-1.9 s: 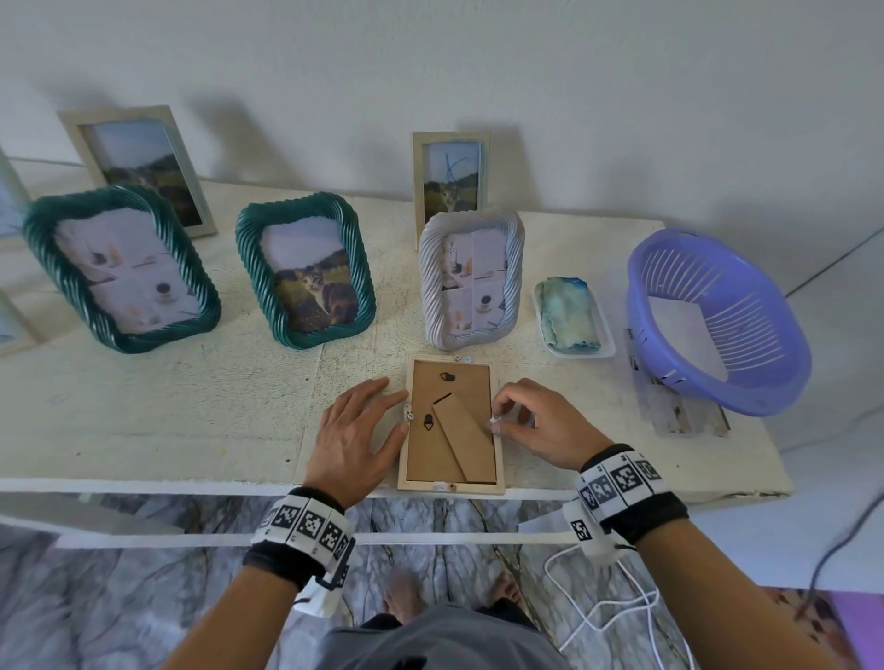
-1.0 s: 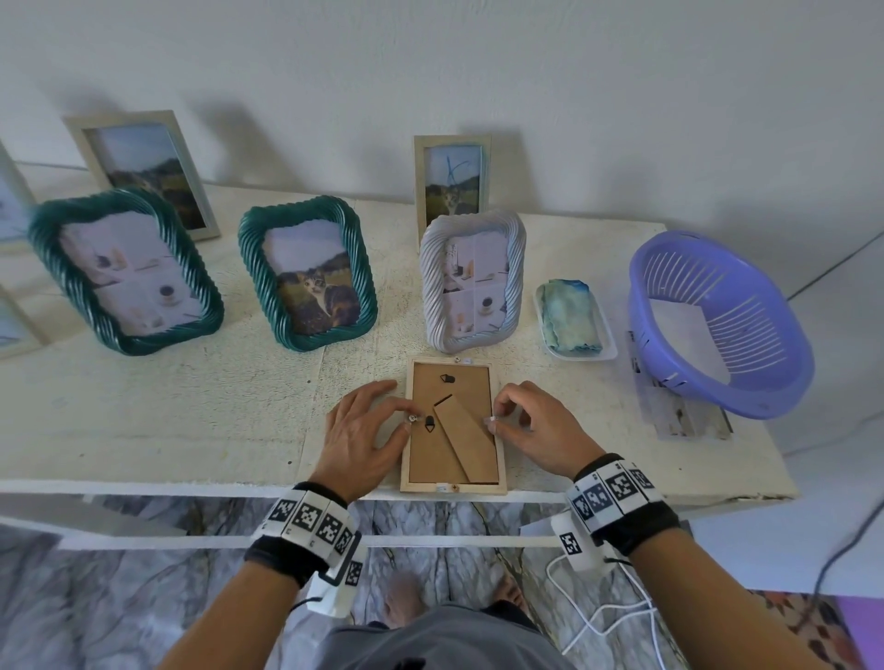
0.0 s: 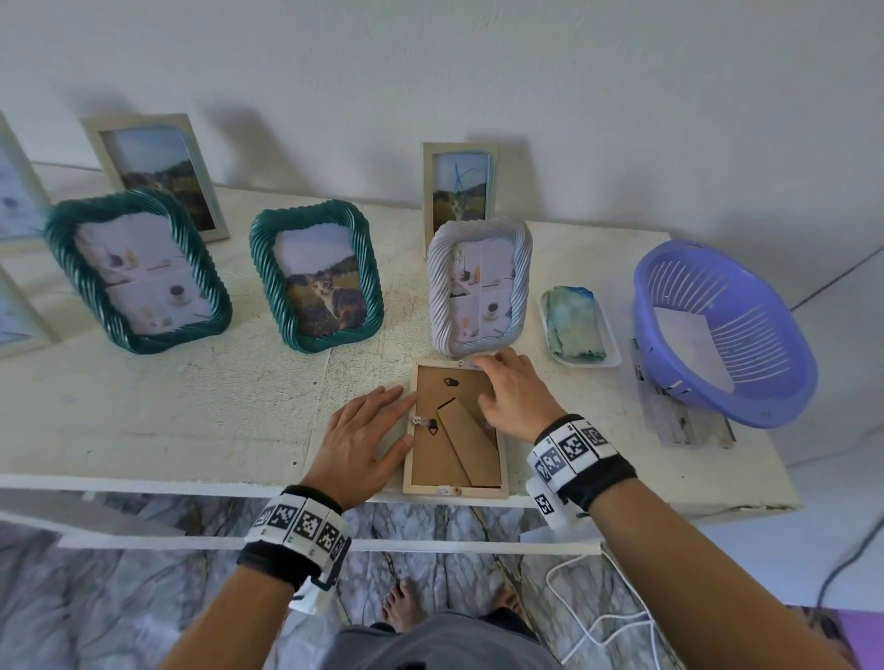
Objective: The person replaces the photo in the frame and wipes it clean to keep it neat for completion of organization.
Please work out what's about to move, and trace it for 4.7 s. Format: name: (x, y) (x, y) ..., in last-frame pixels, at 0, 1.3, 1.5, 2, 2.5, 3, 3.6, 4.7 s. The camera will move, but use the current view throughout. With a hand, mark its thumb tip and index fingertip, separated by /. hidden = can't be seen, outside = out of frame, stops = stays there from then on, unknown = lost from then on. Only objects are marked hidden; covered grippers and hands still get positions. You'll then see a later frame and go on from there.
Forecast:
wooden frame with collage photo: (456, 428) (451, 428) (452, 429) (451, 431) (453, 429) (541, 427) (461, 430) (446, 417)
blue-green cleaning cloth: (573, 323) (573, 323) (573, 323) (573, 323) (573, 323) (573, 323) (575, 314) (549, 354)
left hand: (409, 437)/(414, 394) (409, 438)/(412, 394) (410, 438)/(413, 394) (410, 439)/(413, 394) (398, 383)/(410, 368) (470, 402)/(474, 382) (414, 387)/(409, 347) (394, 370)/(389, 334)
right hand: (483, 395)/(471, 362) (435, 494)/(450, 408) (438, 488)/(448, 413) (448, 464)/(449, 408) (482, 421)/(477, 393) (568, 411)/(557, 398) (554, 338)/(557, 322) (552, 345)/(550, 316)

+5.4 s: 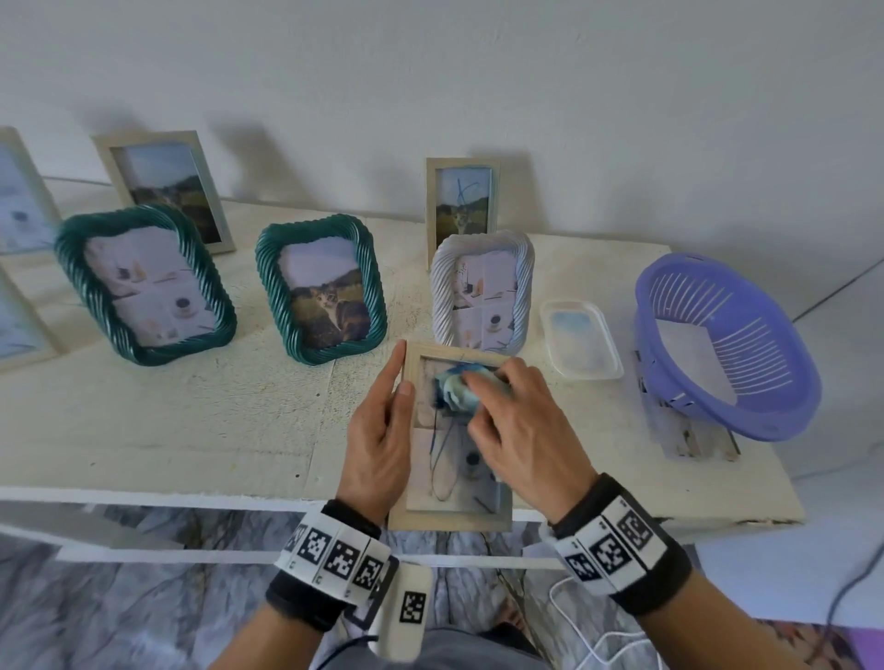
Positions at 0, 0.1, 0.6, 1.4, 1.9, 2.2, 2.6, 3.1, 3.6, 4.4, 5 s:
blue-green cleaning cloth: (460, 390) (456, 388) (441, 403) (441, 439) (453, 407) (440, 409) (432, 451) (437, 460) (445, 476) (466, 415) (427, 460)
left hand: (403, 388)/(399, 344) (405, 385)/(400, 341) (400, 383)/(396, 337) (399, 392)/(391, 346) (405, 397)/(396, 348) (403, 395)/(395, 345) (392, 376)/(387, 330) (395, 377)/(389, 335) (392, 381)/(388, 339) (385, 384)/(380, 346) (376, 380)/(374, 344)
right hand: (475, 415)/(466, 387) (468, 411)/(460, 386) (459, 423)/(446, 399) (458, 461)/(443, 430) (467, 422)/(457, 397) (450, 422)/(439, 397) (449, 474)/(428, 442) (455, 488)/(431, 455) (471, 503)/(438, 466) (492, 450)/(466, 404) (455, 486)/(423, 453)

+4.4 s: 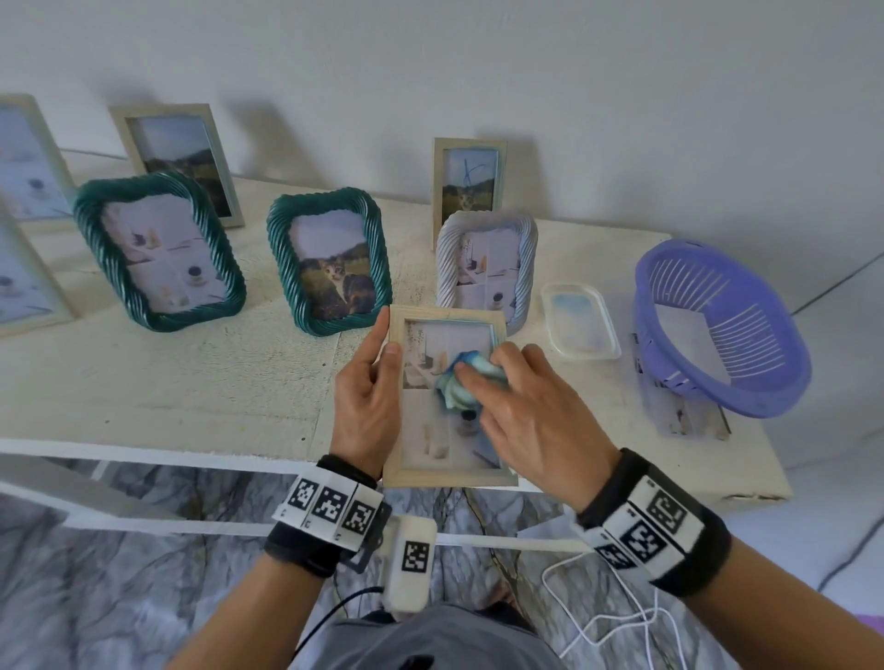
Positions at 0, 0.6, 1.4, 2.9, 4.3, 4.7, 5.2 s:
wooden frame with collage photo: (449, 397) (439, 394) (445, 396) (442, 391) (454, 393) (482, 379) (452, 368)
blue-green cleaning cloth: (467, 383) (428, 422) (426, 440) (574, 332) (577, 305) (580, 323) (580, 323)
left hand: (390, 350)/(385, 314) (381, 346)/(380, 312) (384, 348)/(383, 314) (388, 345)/(384, 307) (401, 340)/(405, 310) (441, 335)/(425, 324) (462, 342)/(480, 351)
right hand: (490, 414)/(467, 370) (454, 445)/(425, 414) (454, 462)/(419, 437) (596, 312)/(577, 309) (569, 322)/(567, 300) (538, 357)/(517, 354) (457, 404)/(478, 344)

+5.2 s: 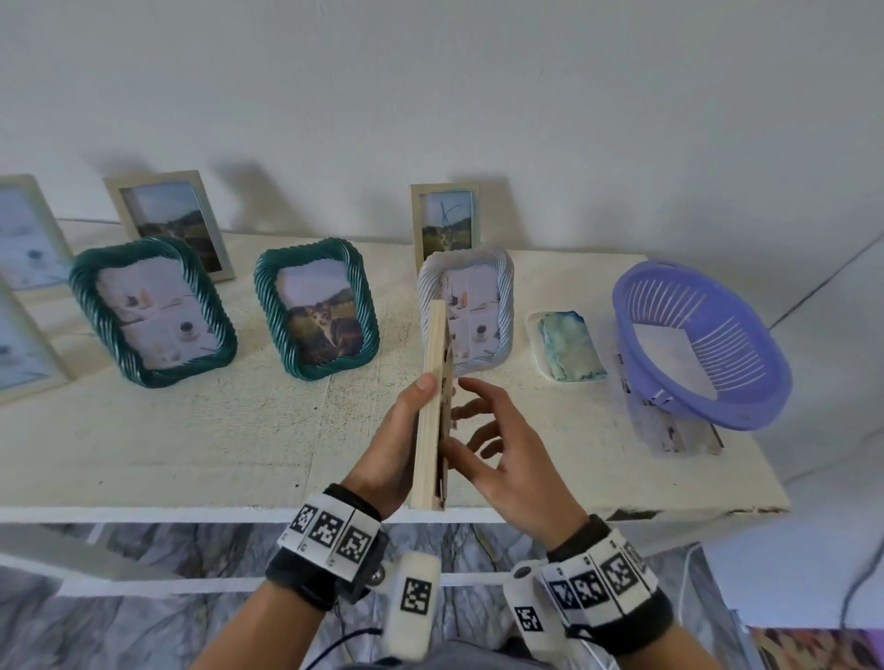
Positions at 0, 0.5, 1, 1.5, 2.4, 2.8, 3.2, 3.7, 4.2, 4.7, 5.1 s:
wooden frame with collage photo: (434, 405) (439, 405) (481, 398) (426, 306) (301, 180) (314, 212) (315, 219) (327, 221) stops
wooden frame with blue-marked glass: (446, 224) (446, 224) (446, 224) (446, 224) (446, 224) (446, 224) (446, 224) (446, 224) (446, 224) (446, 193) (482, 101)
cat photo print with white back: (446, 227) (446, 227) (446, 227) (446, 227) (446, 227) (446, 227) (446, 227) (446, 227) (446, 227) (446, 194) (481, 104)
left hand: (439, 379)/(463, 385) (451, 382)/(423, 354) (390, 335)/(449, 370) (330, 241)/(400, 302) (270, 141)/(285, 173) (289, 182)/(300, 205) (287, 193)/(297, 212) (286, 105)/(284, 126) (410, 178)/(400, 186) (409, 168)/(411, 171) (437, 44)/(438, 57)
right hand: (441, 440)/(458, 379) (482, 412)/(474, 404) (530, 363)/(492, 395) (486, 282)/(459, 293) (336, 146)/(345, 157) (343, 177)/(353, 192) (346, 188)/(357, 202) (365, 138)/(367, 142) (477, 173)/(482, 184) (483, 171)/(475, 170) (531, 98)/(521, 73)

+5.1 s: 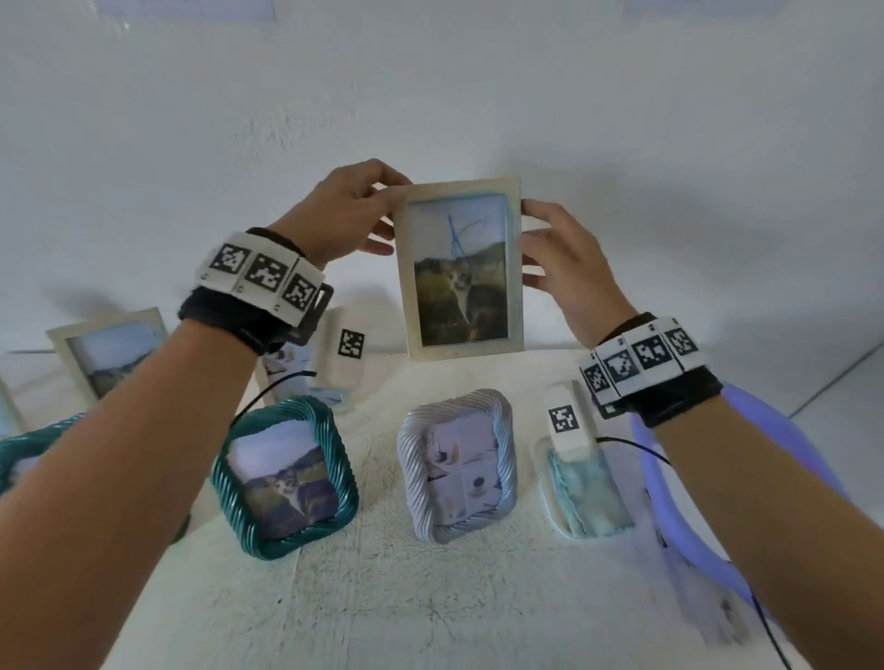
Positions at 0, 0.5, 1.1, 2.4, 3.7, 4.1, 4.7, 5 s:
wooden frame with blue-marked glass: (460, 269) (558, 524) (546, 612) outside outside stops
cat photo print with white back: (460, 271) (559, 528) (547, 618) hidden hidden hidden hidden hidden
left hand: (407, 189)/(410, 198) (468, 400)/(467, 386) (609, 635)/(475, 497) (411, 649)/(413, 621) (433, 619)/(416, 610) (424, 619)/(411, 626) stops
right hand: (522, 238)/(508, 209) (594, 463)/(575, 418) (609, 530)/(525, 531) (518, 658)/(507, 634) (522, 662)/(515, 608) (510, 649)/(506, 594) (472, 575)/(495, 569) (482, 568)/(497, 566)

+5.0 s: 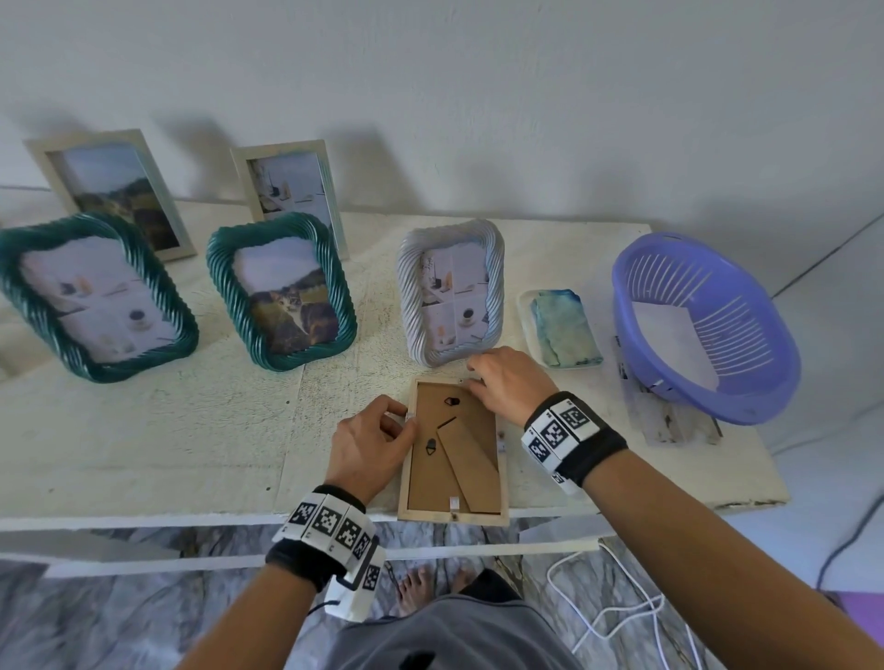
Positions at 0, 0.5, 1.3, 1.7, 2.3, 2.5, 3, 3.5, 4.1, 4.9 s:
wooden frame with blue-marked glass: (454, 449) (455, 447) (455, 447) (454, 448) (449, 445) (456, 446) (457, 448) (453, 449) (451, 448) (456, 503)
brown backing board with stand: (454, 448) (456, 446) (456, 447) (455, 447) (473, 443) (523, 437) (545, 449) stops
cat photo print with white back: hidden hidden hidden hidden (440, 465) (440, 465) (440, 465) (436, 469) (430, 462) (478, 438)
left hand: (414, 418)/(406, 418) (414, 425)/(406, 408) (414, 425)/(406, 414) (415, 427)/(408, 415) (409, 434)/(408, 417) (408, 434)/(408, 417) (407, 434)/(407, 416) (407, 434)/(406, 416) (406, 435)/(405, 414) (434, 409)/(433, 388)
right hand: (465, 379)/(478, 380) (461, 426)/(468, 417) (472, 529)/(473, 504) (450, 507)/(474, 479) (471, 459)/(504, 449) (525, 450)/(553, 436) (535, 462)/(565, 434) (421, 505)/(450, 397) (414, 494)/(459, 380) (500, 414)/(526, 356)

